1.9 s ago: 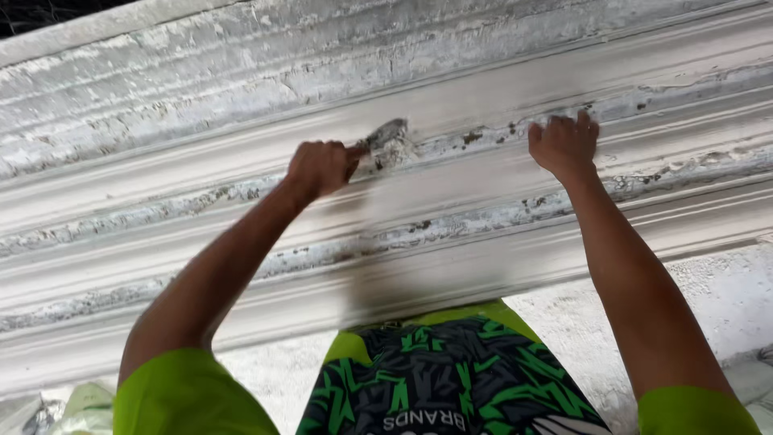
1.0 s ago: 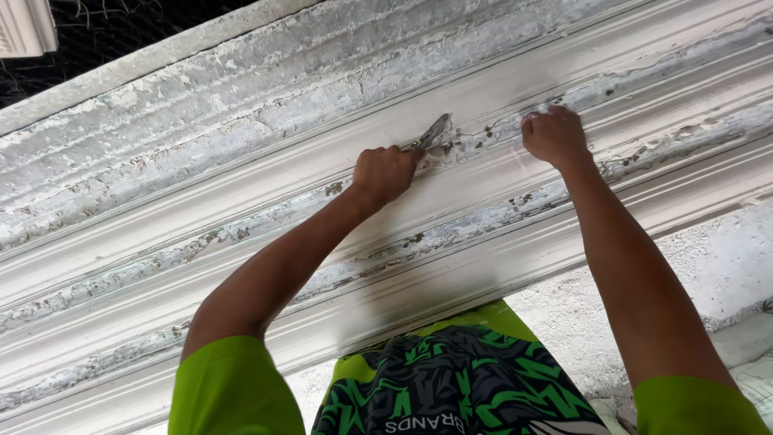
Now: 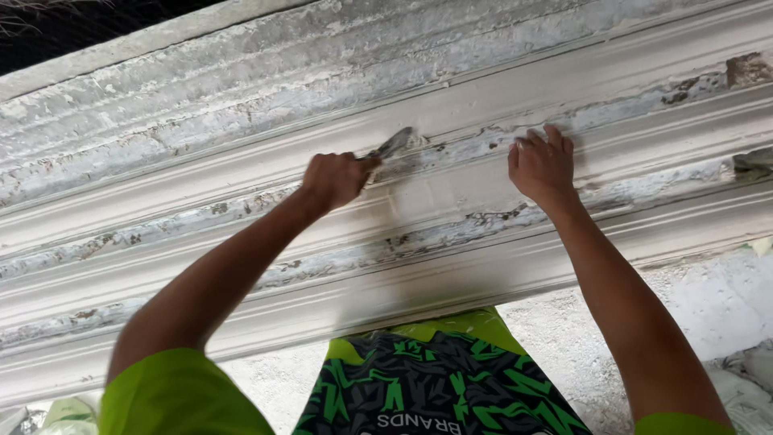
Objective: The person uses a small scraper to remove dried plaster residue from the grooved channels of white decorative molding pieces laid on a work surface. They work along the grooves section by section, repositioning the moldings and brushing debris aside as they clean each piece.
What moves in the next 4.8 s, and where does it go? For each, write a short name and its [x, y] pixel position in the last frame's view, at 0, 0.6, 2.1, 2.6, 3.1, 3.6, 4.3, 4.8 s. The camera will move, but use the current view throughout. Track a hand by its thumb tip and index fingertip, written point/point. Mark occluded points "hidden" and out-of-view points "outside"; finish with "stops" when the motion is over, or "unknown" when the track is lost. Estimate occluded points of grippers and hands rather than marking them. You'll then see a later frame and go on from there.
small metal scraper with purple handle: [384, 151] [406, 142] [515, 121] [558, 111] [581, 107] [630, 91] [669, 80] [681, 74]
left hand: [368, 174]/[375, 160] [405, 157]/[408, 147] [506, 146]/[503, 135] [548, 129]/[546, 119] [577, 129]/[574, 123] [606, 112]/[608, 102] [645, 104]/[647, 94] [669, 104]/[671, 93]
right hand: [512, 149]/[518, 145] [514, 139]/[520, 148] [713, 96]/[715, 82] [700, 103]/[695, 97] [698, 102]/[691, 97] [691, 103]/[685, 97] [685, 105]/[677, 99] [686, 107]/[682, 94]

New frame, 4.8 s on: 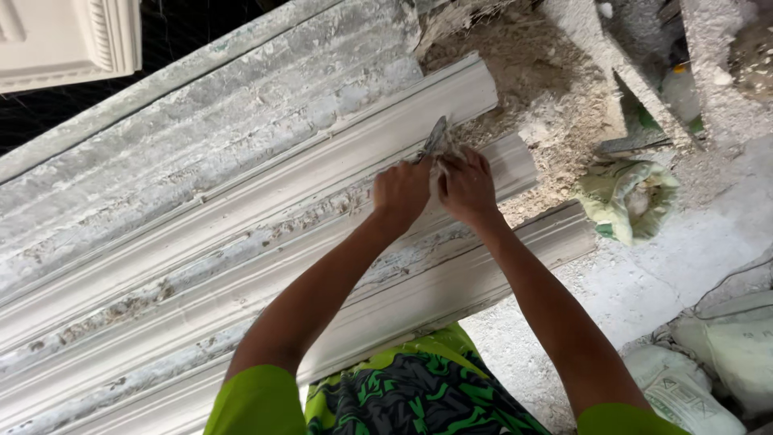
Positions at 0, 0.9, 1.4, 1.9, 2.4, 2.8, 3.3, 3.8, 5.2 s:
small metal scraper with purple handle: [430, 145] [473, 133] [463, 224] [302, 374] outside outside outside outside outside
left hand: [426, 174]/[430, 162] [482, 147]/[492, 135] [454, 243]/[454, 219] [306, 401]/[298, 375] outside outside outside outside outside
right hand: [442, 174]/[442, 159] [448, 179]/[453, 160] [538, 253]/[535, 239] [403, 335]/[391, 330] outside outside outside outside outside

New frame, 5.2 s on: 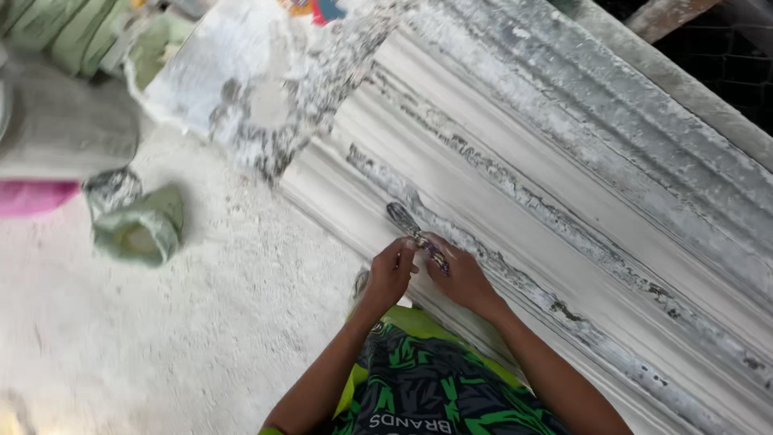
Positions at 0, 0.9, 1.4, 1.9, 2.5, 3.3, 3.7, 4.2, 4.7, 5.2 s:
small metal scraper with purple handle: [417, 236] [444, 163] [428, 150] [407, 127] [388, 117] [354, 137] [385, 122] [387, 122] [403, 125] [410, 142]
left hand: [413, 245]/[416, 243] [424, 168]/[427, 158] [401, 146]/[405, 130] [392, 141]/[394, 128] [373, 135]/[375, 116] [355, 152]/[362, 161] [362, 132]/[367, 117] [357, 102]/[378, 106] [381, 107]/[406, 116] [385, 119]/[412, 131]
right hand: [425, 266]/[425, 235] [448, 174]/[447, 159] [425, 156]/[421, 139] [411, 137]/[411, 126] [395, 127]/[395, 113] [399, 219]/[404, 188] [469, 263]/[496, 253] [485, 256]/[518, 263] [483, 268]/[509, 283] [482, 265]/[510, 284]

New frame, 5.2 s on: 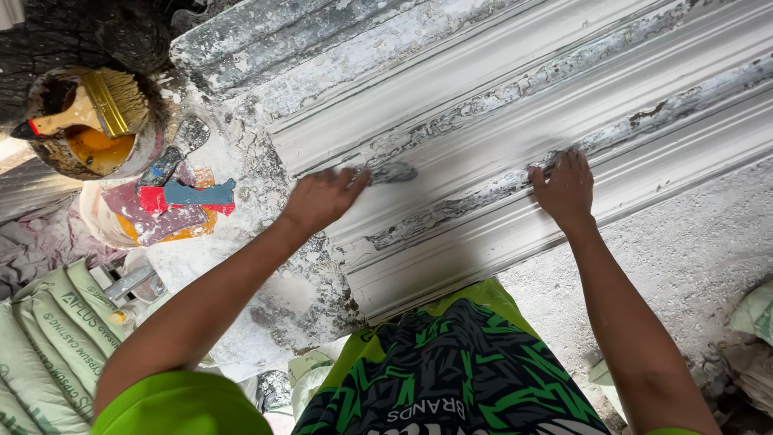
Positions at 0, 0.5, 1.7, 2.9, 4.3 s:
small metal scraper with purple handle: [377, 175] [438, 148] [676, 26] outside outside
left hand: [342, 188]/[368, 168] [419, 158]/[423, 149] [659, 30]/[664, 17] outside outside
right hand: [530, 164]/[563, 144] [543, 165]/[555, 150] [707, 115]/[707, 100] outside outside

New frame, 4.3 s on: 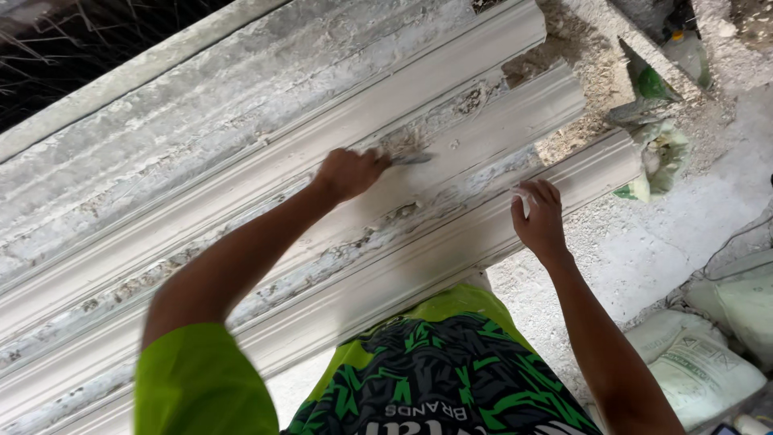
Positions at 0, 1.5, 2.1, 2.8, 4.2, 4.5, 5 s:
small metal scraper with purple handle: [399, 160] [536, 83] [490, 117] [350, 334] outside outside outside
left hand: [382, 169]/[392, 153] [516, 91]/[520, 77] [483, 140]/[473, 141] [358, 325]/[350, 314] outside outside outside
right hand: [515, 196]/[514, 189] [585, 160]/[581, 150] [567, 160]/[569, 157] [422, 280]/[423, 273] outside outside outside

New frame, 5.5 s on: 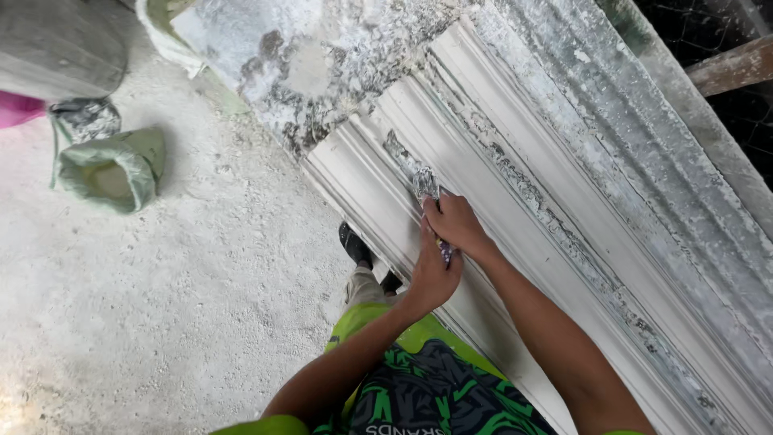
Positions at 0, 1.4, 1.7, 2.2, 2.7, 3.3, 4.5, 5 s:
small metal scraper with purple handle: [435, 224] [448, 191] [442, 188] [435, 177] [446, 185] [432, 175] [429, 163] [422, 156]
left hand: [458, 249]/[424, 212] [481, 218]/[434, 195] [477, 216]/[436, 195] [475, 203]/[432, 177] [477, 199]/[427, 165] [470, 202]/[417, 179] [460, 185]/[418, 168] [452, 181]/[417, 165]
right hand: [422, 195]/[437, 215] [431, 169]/[449, 189] [425, 165]/[444, 186] [426, 164]/[441, 182] [421, 156]/[432, 168] [420, 154]/[434, 172] [412, 142]/[427, 167] [411, 140]/[430, 161]

